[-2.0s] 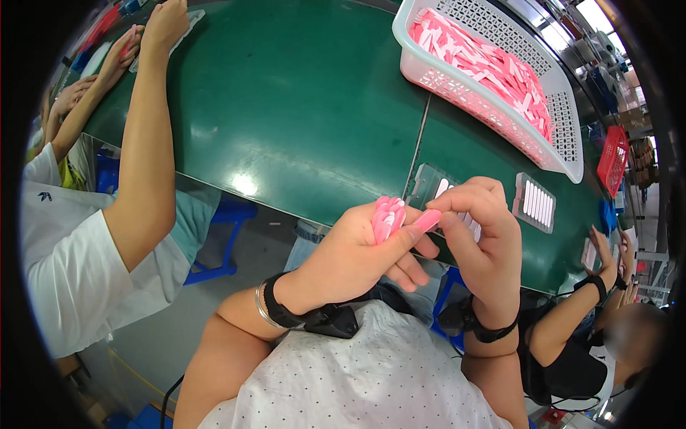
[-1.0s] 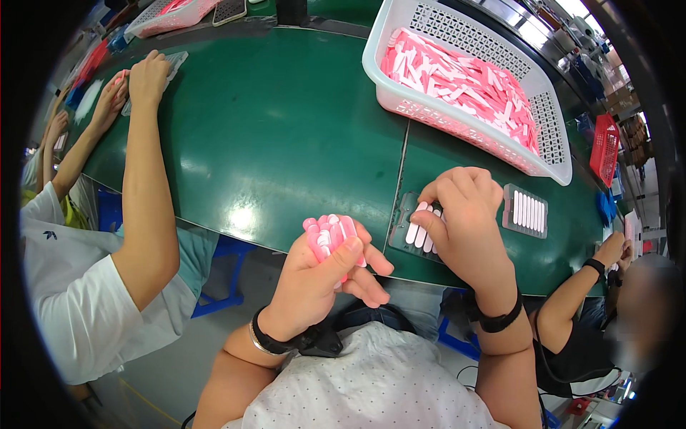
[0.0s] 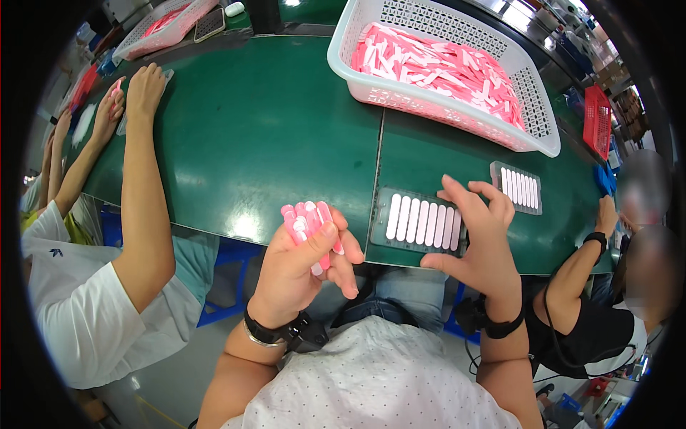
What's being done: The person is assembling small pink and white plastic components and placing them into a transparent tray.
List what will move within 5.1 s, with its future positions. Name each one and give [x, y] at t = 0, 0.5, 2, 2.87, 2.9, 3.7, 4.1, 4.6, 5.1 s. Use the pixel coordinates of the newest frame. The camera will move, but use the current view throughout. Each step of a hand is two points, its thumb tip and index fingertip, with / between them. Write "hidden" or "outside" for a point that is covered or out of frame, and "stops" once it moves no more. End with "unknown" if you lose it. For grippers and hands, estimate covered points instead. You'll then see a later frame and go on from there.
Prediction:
bunch of pink and white sticks: [309, 227] [335, 205] [432, 205] [445, 222] [448, 222] [441, 212] [435, 211] hidden hidden
clear slotted plastic tray: [420, 223] [510, 186] [536, 183] stops
left hand: [326, 221]/[342, 223] [350, 195]/[364, 200] [415, 208]/[414, 189] [425, 222]/[427, 206] [425, 223]/[427, 206] [422, 215]/[421, 203] [416, 216]/[415, 203] unknown
right hand: [423, 261]/[447, 181] [514, 214]/[527, 164] [459, 232]/[465, 201] [500, 225]/[502, 229] [501, 225]/[502, 229] [494, 223]/[500, 222] [479, 221]/[485, 205] [449, 230]/[457, 205] [452, 233]/[459, 210]

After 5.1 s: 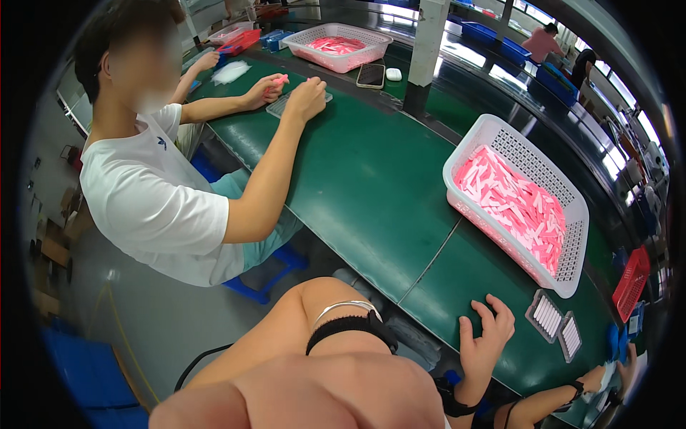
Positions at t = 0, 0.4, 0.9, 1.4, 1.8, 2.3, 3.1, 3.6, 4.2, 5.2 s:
bunch of pink and white sticks: [302, 276] [349, 236] [418, 268] [412, 267] [417, 269] [413, 276] [437, 316] [444, 317] [433, 309] [431, 312]
clear slotted plastic tray: hidden hidden hidden hidden [588, 322] [487, 300] [452, 292] stops
pink and white stick: hidden hidden hidden hidden hidden hidden [456, 318] [467, 326] [470, 314] [470, 307]
left hand: outside [398, 245]/[404, 232] [415, 264]/[426, 259] [415, 263]/[422, 260] [415, 267]/[424, 260] [423, 280]/[426, 280] [446, 326]/[445, 320] [454, 321]/[454, 320] [444, 314]/[450, 315] [448, 319]/[452, 327]
right hand: [463, 323]/[476, 309] [467, 324]/[479, 311] [461, 317]/[473, 307] [586, 309]/[593, 297] [587, 334]/[597, 316] [492, 325]/[510, 275] [459, 322]/[472, 308] [475, 330]/[481, 324] [465, 330]/[469, 327] [456, 329]/[463, 327]

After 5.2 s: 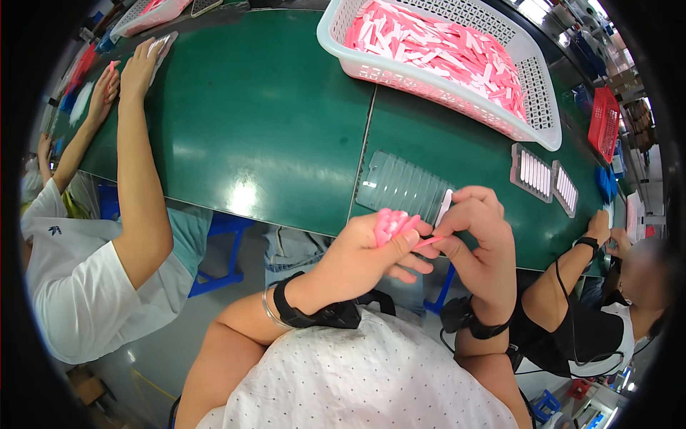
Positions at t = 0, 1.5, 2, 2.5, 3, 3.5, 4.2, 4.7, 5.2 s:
bunch of pink and white sticks: [393, 226] [401, 224] [397, 230] [393, 221] [381, 215] [394, 225] [385, 220] [377, 215] [359, 210]
pink and white stick: [429, 242] [433, 222] [438, 238] [438, 203] [436, 200] [424, 197] [424, 197] [424, 197] hidden
pink and white stick: hidden hidden hidden hidden hidden [419, 220] [413, 193] [413, 193] hidden
pink and white stick: hidden hidden hidden hidden hidden hidden [415, 218] [416, 195] hidden
left hand: [419, 229]/[429, 233] [416, 225]/[418, 218] [414, 237]/[419, 232] [408, 227]/[410, 220] [395, 219]/[401, 219] [409, 232]/[409, 224] [400, 223]/[403, 226] [398, 222]/[392, 221] [375, 208]/[379, 211]
right hand: [436, 235]/[443, 230] [445, 220]/[451, 209] [453, 226]/[458, 222] [440, 206]/[452, 186] [451, 213]/[453, 208] [420, 232]/[431, 211] [415, 227]/[420, 202] [419, 193]/[432, 179] [419, 196]/[425, 192]

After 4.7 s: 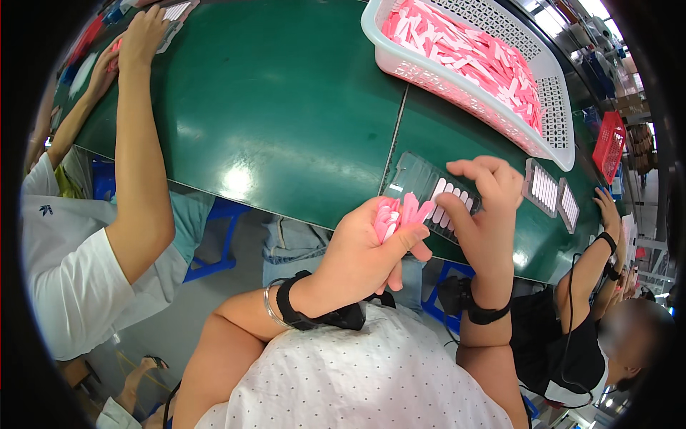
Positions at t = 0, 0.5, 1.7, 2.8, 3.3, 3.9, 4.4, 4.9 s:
bunch of pink and white sticks: [399, 217] [382, 211] [371, 223] [341, 216] [325, 213] [326, 214] [317, 202] [369, 179]
clear slotted plastic tray: [431, 193] [431, 193] [431, 193] [431, 193] [429, 194] [429, 195] [457, 194] [528, 186]
left hand: [421, 226]/[412, 223] [401, 210]/[400, 212] [404, 224]/[406, 228] [369, 209]/[388, 207] [355, 203]/[373, 209] [357, 206]/[370, 217] [353, 200]/[360, 207] [399, 188]/[404, 187]
right hand: [440, 198]/[455, 185] [443, 201]/[450, 198] [421, 216]/[427, 203] [412, 226]/[438, 177] [439, 241]/[456, 218] [443, 241]/[469, 216] [478, 227]/[504, 173] [537, 221]/[558, 181]

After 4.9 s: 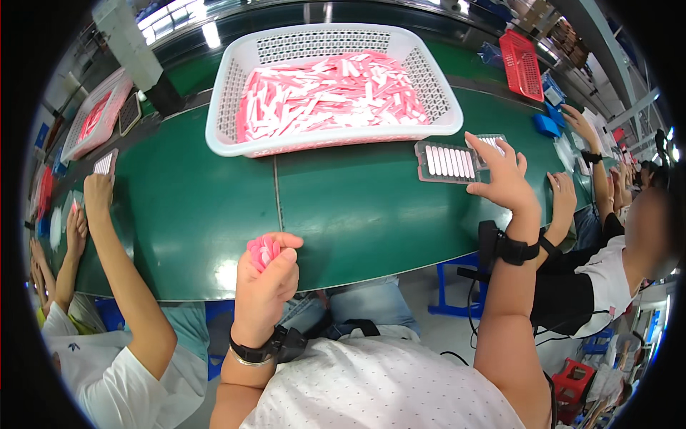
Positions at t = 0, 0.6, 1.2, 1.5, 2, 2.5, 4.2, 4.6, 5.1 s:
bunch of pink and white sticks: [264, 252] [301, 247] [289, 224] [305, 219] [299, 236] [291, 270] [318, 283] [338, 275] [342, 270]
left hand: [289, 248]/[297, 243] [318, 248]/[326, 231] [312, 231]/[319, 214] [324, 228]/[332, 214] [320, 240]/[331, 232] [316, 265]/[323, 264] [337, 276]/[346, 270] [348, 275]/[356, 267] [358, 278]/[357, 269]
right hand: [473, 189]/[472, 140] [393, 225]/[392, 217] [395, 217]/[394, 208] [405, 219]/[402, 209] [399, 226]/[397, 214] [528, 366]/[494, 394] [416, 219]/[427, 228] [428, 212]/[437, 221] [432, 206]/[442, 218]

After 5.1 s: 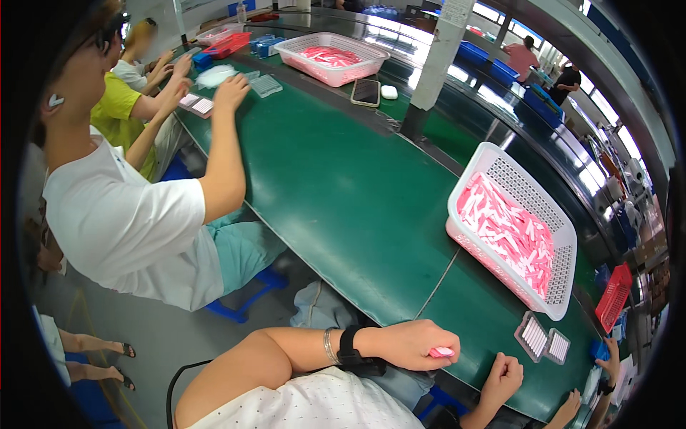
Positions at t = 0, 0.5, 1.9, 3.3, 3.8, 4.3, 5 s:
bunch of pink and white sticks: [442, 352] [438, 359] [438, 319] [437, 344] [432, 340] [432, 338] [435, 344]
clear slotted plastic tray: hidden [548, 381] [473, 360] [448, 320] stops
pink and white stick: hidden hidden hidden [456, 354] [468, 335] stops
pink and white stick: hidden hidden hidden hidden [448, 347] [474, 336] [466, 329]
pink and white stick: hidden hidden hidden hidden hidden [441, 342] [456, 353]
left hand: [447, 363]/[450, 358] [444, 368]/[448, 363] [448, 327]/[456, 338] [450, 352]/[456, 349] [446, 350]/[442, 348] [446, 348]/[447, 343] [450, 352]/[455, 350]
right hand: [500, 356]/[498, 367] [499, 361]/[497, 372] [465, 376]/[472, 355] [457, 356]/[463, 352] [470, 349]/[472, 344] [479, 346]/[483, 342] [457, 352]/[461, 349]

